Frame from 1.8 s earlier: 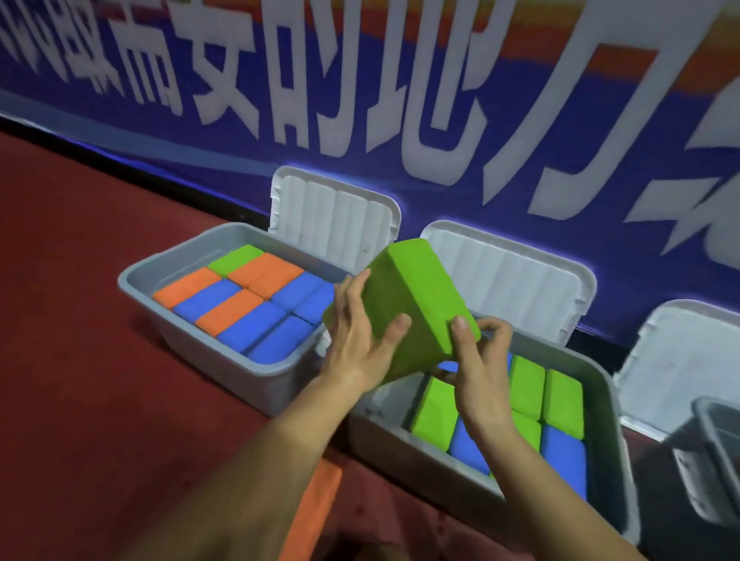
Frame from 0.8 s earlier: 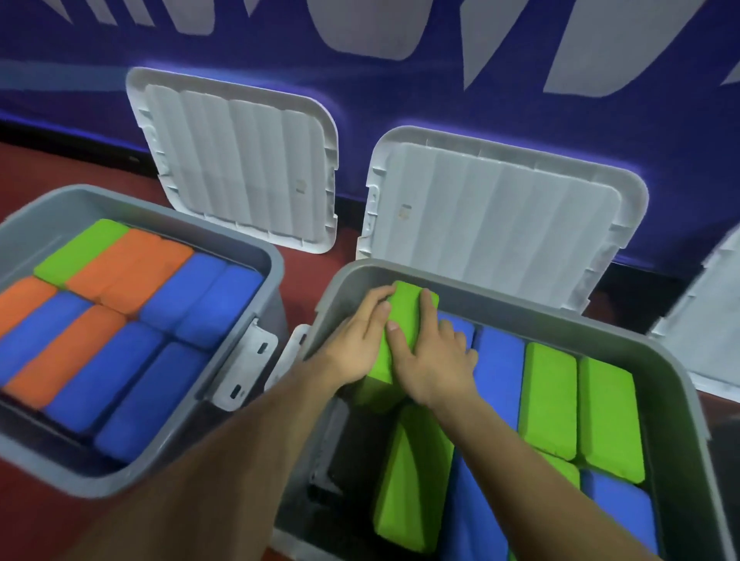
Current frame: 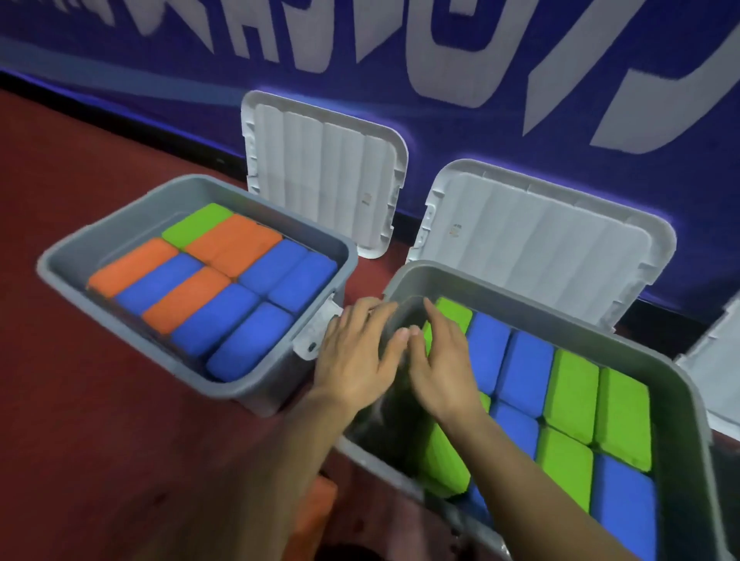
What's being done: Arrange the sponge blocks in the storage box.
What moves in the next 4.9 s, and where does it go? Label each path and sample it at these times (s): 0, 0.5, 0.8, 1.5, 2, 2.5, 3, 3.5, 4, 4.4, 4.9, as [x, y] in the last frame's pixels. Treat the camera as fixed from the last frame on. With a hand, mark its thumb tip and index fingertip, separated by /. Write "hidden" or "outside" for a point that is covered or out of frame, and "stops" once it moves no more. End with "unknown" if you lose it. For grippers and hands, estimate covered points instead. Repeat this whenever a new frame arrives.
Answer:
orange sponge block: [312, 515] [312, 515] [282, 546] [242, 516] [351, 386] [437, 393] [417, 397] [414, 416] [408, 434] [425, 434] [425, 434]
left hand: [402, 330]/[392, 307] [266, 489]/[258, 458] [263, 515]/[246, 483] [227, 496]/[216, 448] [356, 376]/[337, 259] [462, 317]/[459, 274] [422, 345]/[429, 322] [424, 355]/[428, 327] [421, 374]/[427, 343] [431, 381]/[425, 340] [487, 420]/[470, 361]
right hand: [414, 328]/[427, 299] [284, 497]/[293, 468] [286, 527]/[315, 477] [284, 484]/[304, 474] [454, 364]/[438, 375] [472, 335]/[519, 284] [425, 364]/[457, 326] [443, 376]/[457, 349] [432, 391]/[444, 358] [437, 395]/[449, 361] [478, 420]/[512, 382]

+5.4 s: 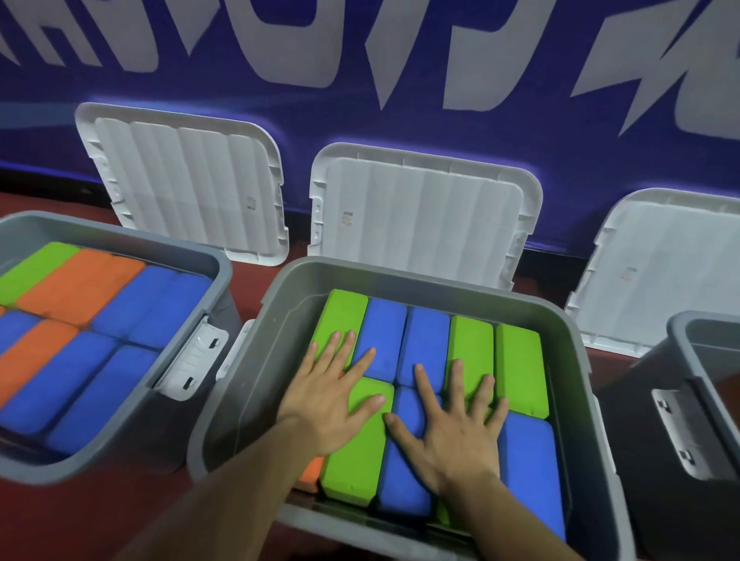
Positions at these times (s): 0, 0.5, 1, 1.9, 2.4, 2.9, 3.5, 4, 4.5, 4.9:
left hand: [382, 395]/[372, 342] [403, 418]/[376, 343] [443, 399]/[423, 349] [467, 397]/[439, 345] outside outside outside outside outside outside
right hand: [389, 416]/[422, 362] [429, 421]/[460, 368] [424, 414]/[448, 362] [488, 411]/[495, 358] outside outside outside outside outside outside

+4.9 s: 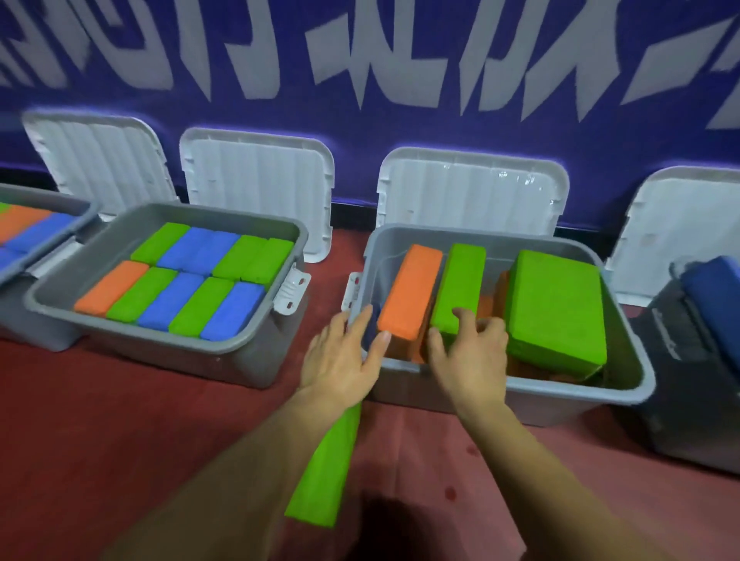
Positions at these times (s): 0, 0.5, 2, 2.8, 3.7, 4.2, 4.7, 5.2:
green sponge block: [459, 289] [462, 294] [293, 376] [284, 463] stops
orange sponge block: [410, 291] [410, 291] [410, 291] [410, 291] [406, 281] [365, 285] [300, 403] [303, 420]
left hand: [384, 332]/[366, 304] [425, 324]/[412, 292] [303, 373]/[269, 319] [334, 355]/[322, 330] [392, 319]/[385, 285] [309, 315]/[318, 310] [278, 393]/[268, 361] [329, 350]/[320, 349]
right hand: [436, 332]/[458, 318] [435, 325]/[461, 300] [319, 396]/[360, 322] [362, 359]/[362, 359] [422, 297]/[438, 284] [339, 321]/[397, 276] [272, 456]/[314, 361] [360, 396]/[374, 406]

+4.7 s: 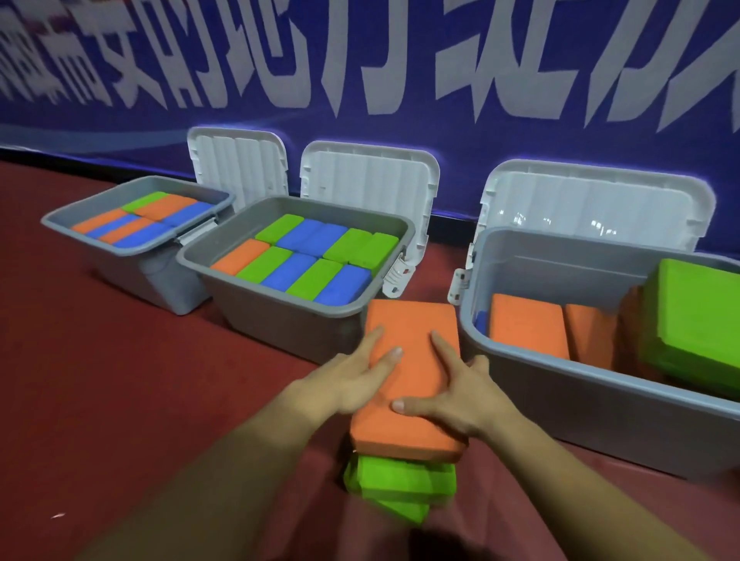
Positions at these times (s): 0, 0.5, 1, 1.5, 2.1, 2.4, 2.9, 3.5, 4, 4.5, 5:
orange sponge block: [409, 376] [406, 398] [406, 398] [406, 398] [406, 398] [406, 398] [406, 398] [406, 398] [406, 398] hidden hidden
orange sponge block: [528, 326] [528, 326] [528, 326] [528, 326] [550, 332] [540, 333] [561, 280] [452, 351] [441, 371] stops
green sponge block: [696, 324] [696, 324] [696, 324] [709, 324] [722, 333] stops
left hand: [400, 349]/[385, 326] [459, 313]/[441, 318] [668, 333]/[631, 325] outside/[676, 308] [541, 304]/[513, 289] [534, 319]/[502, 310] [560, 271]/[528, 257] [442, 324]/[404, 311] [500, 253]/[460, 270] [570, 282]/[544, 289] [554, 296]/[525, 302]
right hand: [393, 409]/[432, 332] [488, 366]/[501, 382] [705, 331]/[716, 318] outside [579, 346]/[568, 339] [575, 343]/[566, 341] [576, 284]/[594, 283] [461, 331]/[467, 295] [533, 315]/[529, 290] [583, 331]/[603, 321] [567, 341]/[580, 323]

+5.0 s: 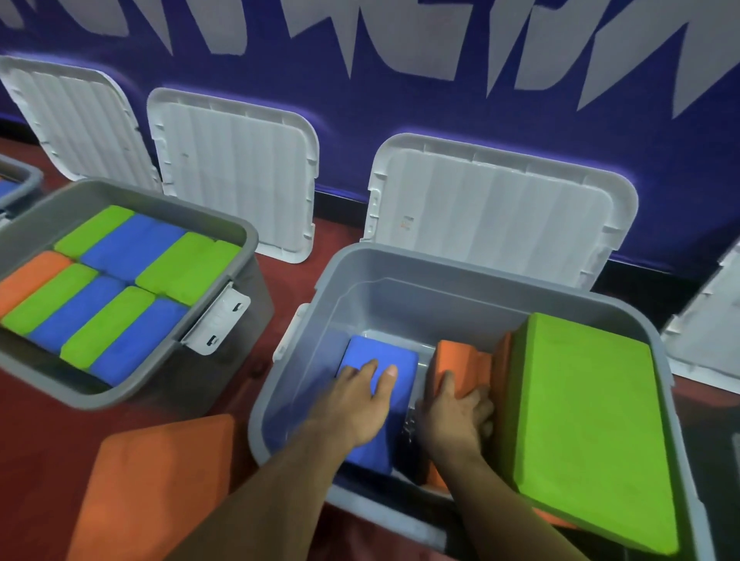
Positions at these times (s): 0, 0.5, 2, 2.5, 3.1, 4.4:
orange sponge block: [451, 393] [449, 387] [146, 444] stops
blue sponge block: [376, 399] [376, 399] [376, 399] [382, 392] [399, 367] [365, 329]
left hand: [392, 369]/[373, 359] [381, 357]/[366, 346] [284, 336]/[271, 317] [377, 359]/[353, 345] [399, 329]/[391, 326] [366, 313]/[355, 278]
right hand: [424, 400]/[448, 371] [427, 401]/[447, 362] [370, 389]/[393, 363] [407, 374]/[422, 386] [441, 317]/[418, 335] [409, 317]/[427, 291]

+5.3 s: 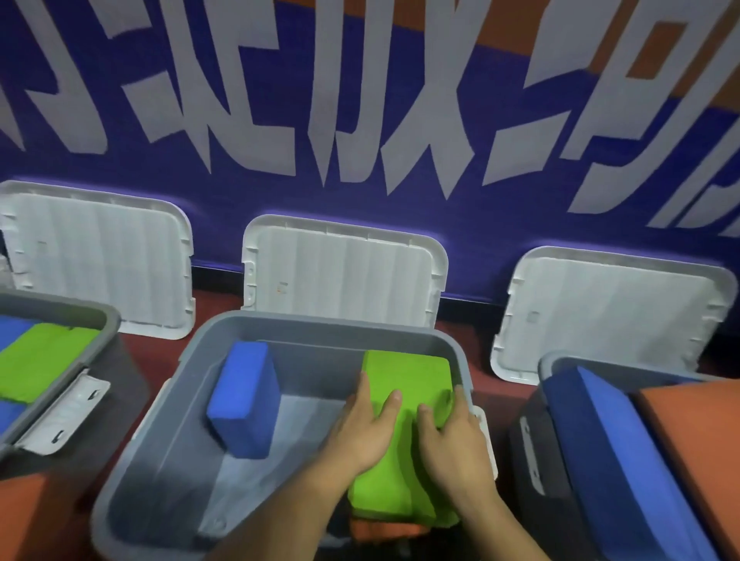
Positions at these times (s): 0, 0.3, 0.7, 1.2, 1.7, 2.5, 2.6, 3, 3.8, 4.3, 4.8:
green sponge block: [402, 434] [372, 398] [264, 435] [216, 461] [173, 468] [195, 472] [194, 474] [200, 483] [211, 480] [210, 490] [198, 474]
left hand: [400, 390]/[365, 367] [333, 348]/[320, 334] [225, 369]/[255, 371] [187, 396]/[206, 373] [133, 398]/[169, 364] [180, 427]/[196, 396] [184, 425]/[194, 396] [190, 424]/[202, 391] [213, 432]/[214, 415] [239, 421]/[233, 400] [340, 399]/[331, 365]
right hand: [425, 405]/[455, 388] [420, 348]/[410, 366] [232, 415]/[272, 397] [209, 423]/[230, 423] [165, 421]/[194, 418] [198, 438]/[224, 427] [200, 437]/[222, 425] [217, 425]/[228, 408] [245, 434]/[247, 414] [266, 446]/[250, 411] [379, 414]/[393, 382]

